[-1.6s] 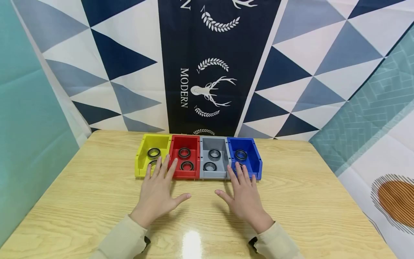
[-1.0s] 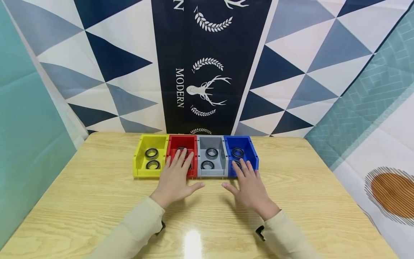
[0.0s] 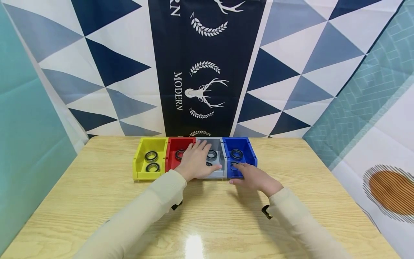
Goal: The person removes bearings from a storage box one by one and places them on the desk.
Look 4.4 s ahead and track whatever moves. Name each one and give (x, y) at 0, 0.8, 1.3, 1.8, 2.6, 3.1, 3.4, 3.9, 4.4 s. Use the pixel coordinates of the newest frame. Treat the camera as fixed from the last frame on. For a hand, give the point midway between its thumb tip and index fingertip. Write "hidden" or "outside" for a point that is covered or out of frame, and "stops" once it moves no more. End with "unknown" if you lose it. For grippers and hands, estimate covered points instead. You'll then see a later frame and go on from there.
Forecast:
left hand: (222, 155) (232, 148) (231, 148) (234, 153) stops

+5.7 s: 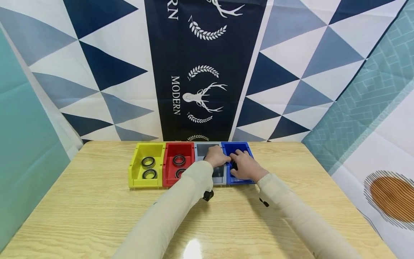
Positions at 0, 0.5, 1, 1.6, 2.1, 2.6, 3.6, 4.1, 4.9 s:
black and silver ring bearing: (234, 165) (236, 166) (239, 167) (241, 172) (243, 180) (244, 186) (242, 196) (242, 199) (245, 200)
right hand: (237, 163) (238, 165) (242, 166) (242, 172) (245, 182) (245, 189) (245, 200) (245, 203) (246, 175)

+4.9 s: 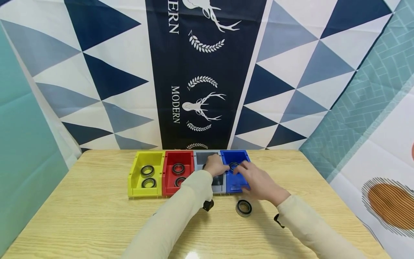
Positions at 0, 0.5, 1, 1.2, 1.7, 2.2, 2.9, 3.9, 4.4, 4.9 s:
right hand: (245, 182) (241, 170) (237, 169) (236, 168) (237, 170) (235, 169) (236, 168) (235, 171) (237, 172) (243, 171)

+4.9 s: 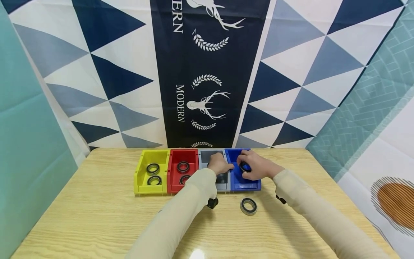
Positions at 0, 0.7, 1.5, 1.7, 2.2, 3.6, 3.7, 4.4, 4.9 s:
black and silver ring bearing: (245, 167) (250, 176) (253, 189) (254, 194) (253, 201) (255, 225) (255, 226) stops
left hand: (236, 164) (236, 164) (236, 166) (236, 166) (236, 166) (236, 166) (236, 166) (237, 162) (223, 158)
right hand: (248, 170) (251, 180) (254, 193) (254, 197) (254, 204) (256, 228) (257, 230) (256, 234) (255, 233)

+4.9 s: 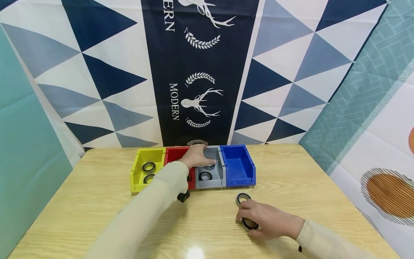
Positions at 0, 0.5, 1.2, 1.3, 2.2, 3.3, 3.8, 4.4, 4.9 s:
black and silver ring bearing: (205, 176) (205, 176) (205, 176) (205, 176) (203, 173) (202, 172) (204, 172) (210, 177) (211, 183)
left hand: (217, 155) (204, 166) stops
right hand: (250, 227) (235, 196) (212, 174) (210, 174) (209, 174) (205, 170) (208, 172) (212, 178) (212, 185)

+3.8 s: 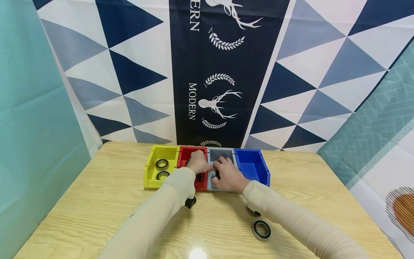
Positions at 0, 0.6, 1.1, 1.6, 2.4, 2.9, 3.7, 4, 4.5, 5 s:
black and silver ring bearing: (217, 174) (223, 180) (224, 186) (226, 194) (228, 206) stops
right hand: (221, 175) (225, 181) (225, 188) (227, 196) (230, 209) (227, 212) (227, 194) (226, 176) (222, 168) (220, 171)

